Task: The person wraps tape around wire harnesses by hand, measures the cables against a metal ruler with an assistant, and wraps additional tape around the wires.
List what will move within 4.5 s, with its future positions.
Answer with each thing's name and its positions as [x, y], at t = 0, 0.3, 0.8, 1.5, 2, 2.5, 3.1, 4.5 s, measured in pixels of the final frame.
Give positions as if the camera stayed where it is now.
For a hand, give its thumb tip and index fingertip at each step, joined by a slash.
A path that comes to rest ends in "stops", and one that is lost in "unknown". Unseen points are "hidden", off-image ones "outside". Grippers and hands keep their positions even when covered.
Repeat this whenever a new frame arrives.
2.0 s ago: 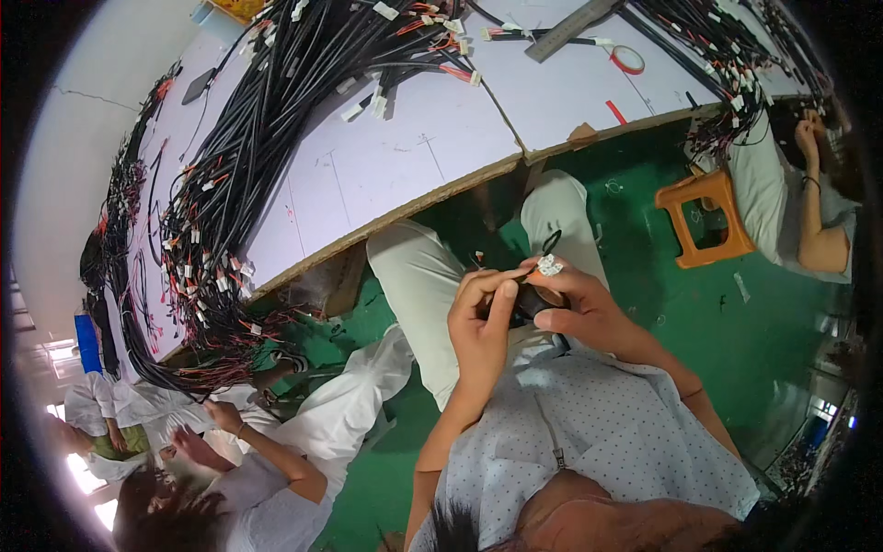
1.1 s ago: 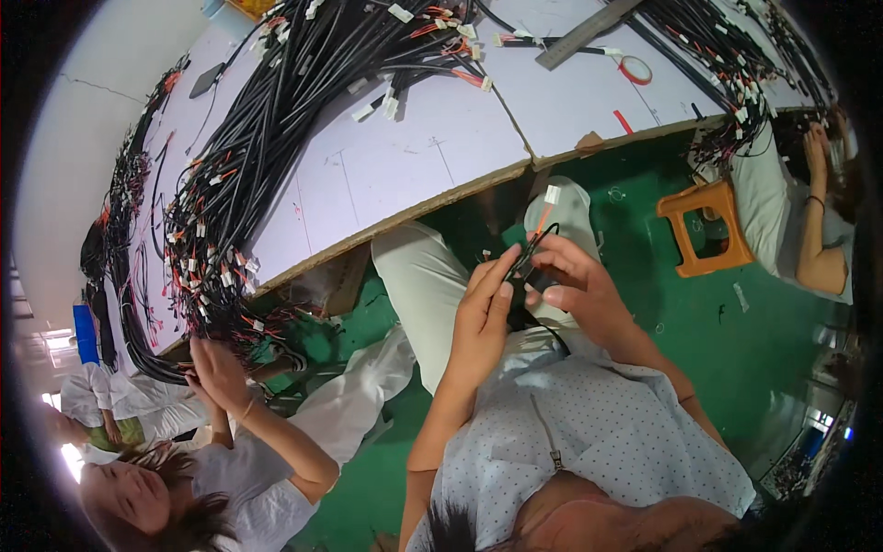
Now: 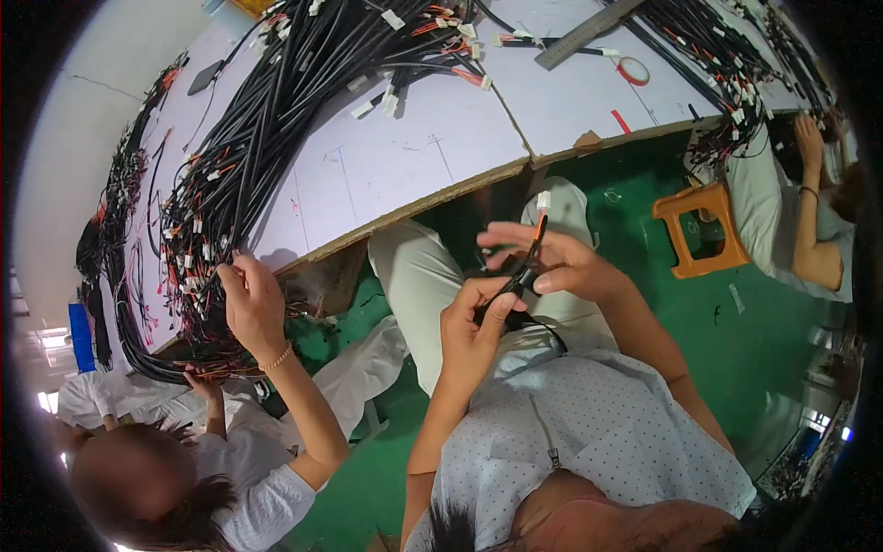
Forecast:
black tape roll: [528, 277] [514, 274] [507, 290] [515, 294] [483, 248] [498, 278] [492, 282] [489, 279]
black wire harness with white connector: [513, 280] [499, 272] [492, 271] [493, 280] [494, 278] [480, 274] [481, 270] [462, 286]
left hand: [509, 294]/[506, 287] [495, 284]/[487, 273] [483, 276]/[479, 266] [470, 293]/[475, 279] [484, 292]/[486, 286] [481, 284]/[471, 266] [465, 272]/[466, 258] [467, 294]/[465, 285]
right hand: [536, 285]/[500, 233] [519, 296]/[498, 252] [518, 310]/[503, 273] [529, 269]/[505, 275] [519, 283]/[497, 241] [499, 297]/[473, 251] [493, 302]/[484, 269] [509, 280]/[511, 278]

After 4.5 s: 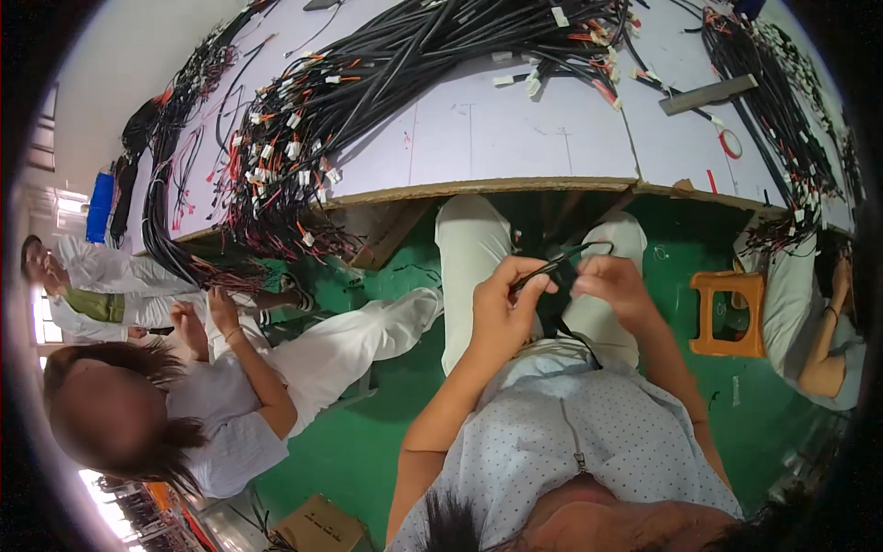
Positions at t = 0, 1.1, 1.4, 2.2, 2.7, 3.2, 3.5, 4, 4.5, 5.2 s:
black tape roll: [561, 275] [568, 283] [579, 274] [553, 281] [562, 296] [560, 289] [546, 276] [540, 274] [567, 283] [569, 251]
black wire harness with white connector: [538, 272] [555, 275] [556, 280] [548, 288] [544, 279] [544, 270] [538, 264] [532, 264] [549, 260] [557, 266]
left hand: [544, 279]/[543, 271] [541, 279]/[540, 275] [537, 283]/[544, 275] [542, 296]/[537, 295] [530, 286]/[526, 281] [532, 275]/[533, 268] [535, 270]/[532, 261] [524, 269]/[529, 253] [536, 272]/[537, 262] [552, 271]/[555, 277]
right hand: [581, 281]/[580, 281] [570, 296]/[561, 278] [601, 264]/[570, 279] [564, 311]/[540, 259] [572, 311]/[554, 279] [570, 291]/[548, 279] [547, 276]/[541, 272] [541, 277]/[534, 272] [576, 250]/[563, 281] [767, 299]/[760, 289]

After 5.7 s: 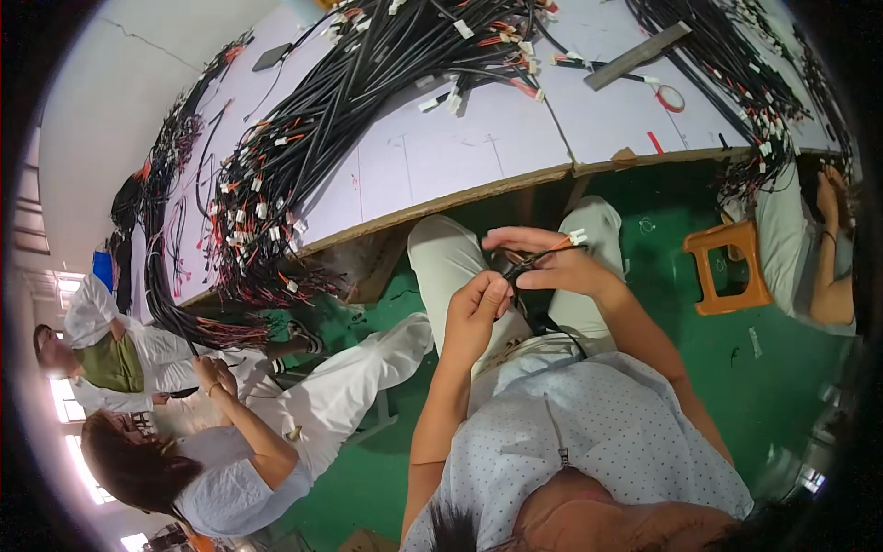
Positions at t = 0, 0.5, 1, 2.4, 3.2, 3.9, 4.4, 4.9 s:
black tape roll: [508, 261] [515, 269] hidden [555, 102] stops
black wire harness with white connector: [512, 273] [494, 265] [489, 250] [479, 249] [496, 255] [509, 256] [526, 247] [511, 219]
left hand: [502, 279]/[509, 294] [487, 271]/[481, 271] [480, 258]/[488, 255] [471, 249]/[487, 235] [484, 255]/[491, 256] [513, 271]/[498, 245] [527, 249]/[529, 224] [504, 220]/[522, 232]
right hand: [523, 277]/[504, 231] [504, 275]/[499, 265] [556, 245]/[549, 249] [508, 279]/[498, 279] [512, 256]/[506, 266] [519, 267]/[512, 260] [542, 260]/[530, 244] [537, 189]/[529, 185]

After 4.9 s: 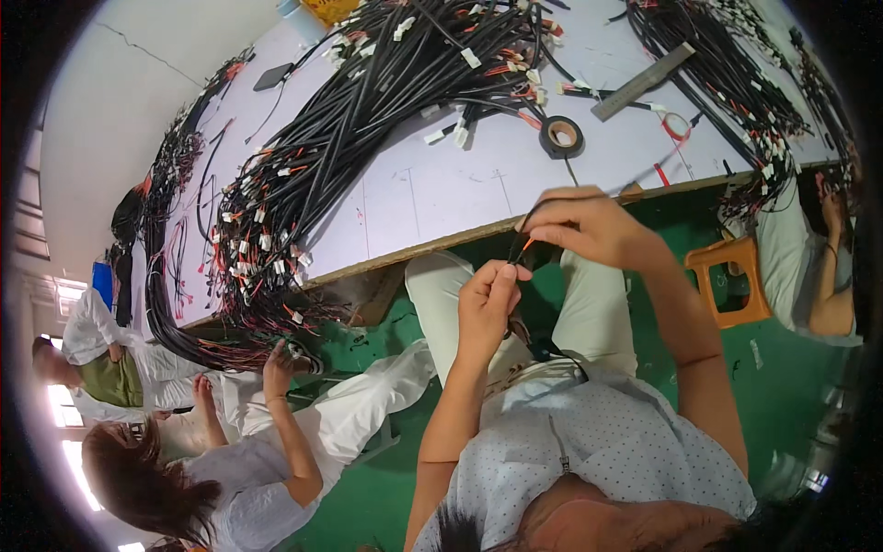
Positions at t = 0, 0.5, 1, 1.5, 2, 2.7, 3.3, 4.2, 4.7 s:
black wire harness with white connector: [513, 262] [490, 230] [480, 233] [480, 247] [483, 247] [479, 252] hidden hidden [477, 253]
left hand: [506, 263]/[524, 274] [487, 235]/[492, 224] [479, 230]/[490, 231] [480, 246]/[498, 227] [479, 250]/[496, 236] [470, 260]/[487, 250] [462, 264]/[475, 253] [457, 266]/[469, 257] [475, 256]/[488, 244]
right hand: [539, 234]/[531, 228] [502, 199]/[499, 195] [505, 203]/[496, 197] [508, 212]/[501, 203] [640, 30]/outside [677, 86]/outside [711, 84]/outside [673, 208]/[589, 100] [502, 222]/[492, 213]

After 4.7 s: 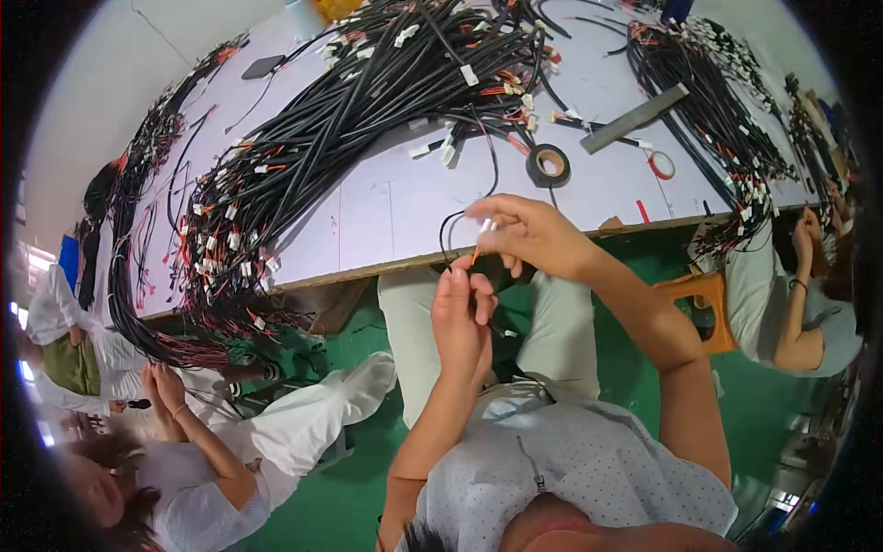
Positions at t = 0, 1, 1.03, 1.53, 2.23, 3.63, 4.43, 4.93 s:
black wire harness with white connector: [458, 268] [491, 254] stops
left hand: [455, 271]/[469, 260] [484, 259]/[484, 256] [484, 259]/[484, 256] [495, 272]/[485, 250] [493, 269]/[484, 248] [500, 270]/[487, 256] [500, 266]/[464, 248] [498, 265]/[465, 248]
right hand: [488, 240]/[478, 229] [498, 202]/[490, 190] [500, 202]/[491, 192] [496, 206]/[488, 200] [495, 207]/[488, 196] [499, 198]/[490, 193] [497, 199]/[489, 193] unknown

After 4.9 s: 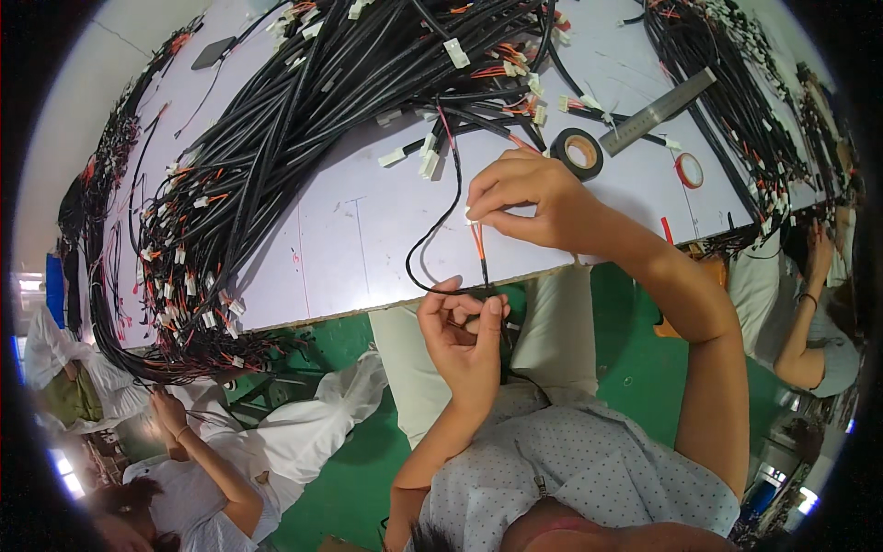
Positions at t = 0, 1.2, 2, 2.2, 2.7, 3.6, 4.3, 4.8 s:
black wire harness with white connector: [487, 287] [490, 287] [488, 286] [488, 286] [488, 285] [489, 288] [463, 316] [469, 335]
metal ruler: [660, 110] [660, 110] [660, 110] [660, 110] [660, 110] [660, 110] [669, 108] [630, 317]
left hand: [494, 301]/[454, 280] [495, 300]/[456, 283] [494, 302]/[474, 306] [495, 301]/[474, 305] [494, 301]/[474, 301] [490, 310]/[474, 292] [455, 331]/[459, 292] [458, 346]/[471, 322]

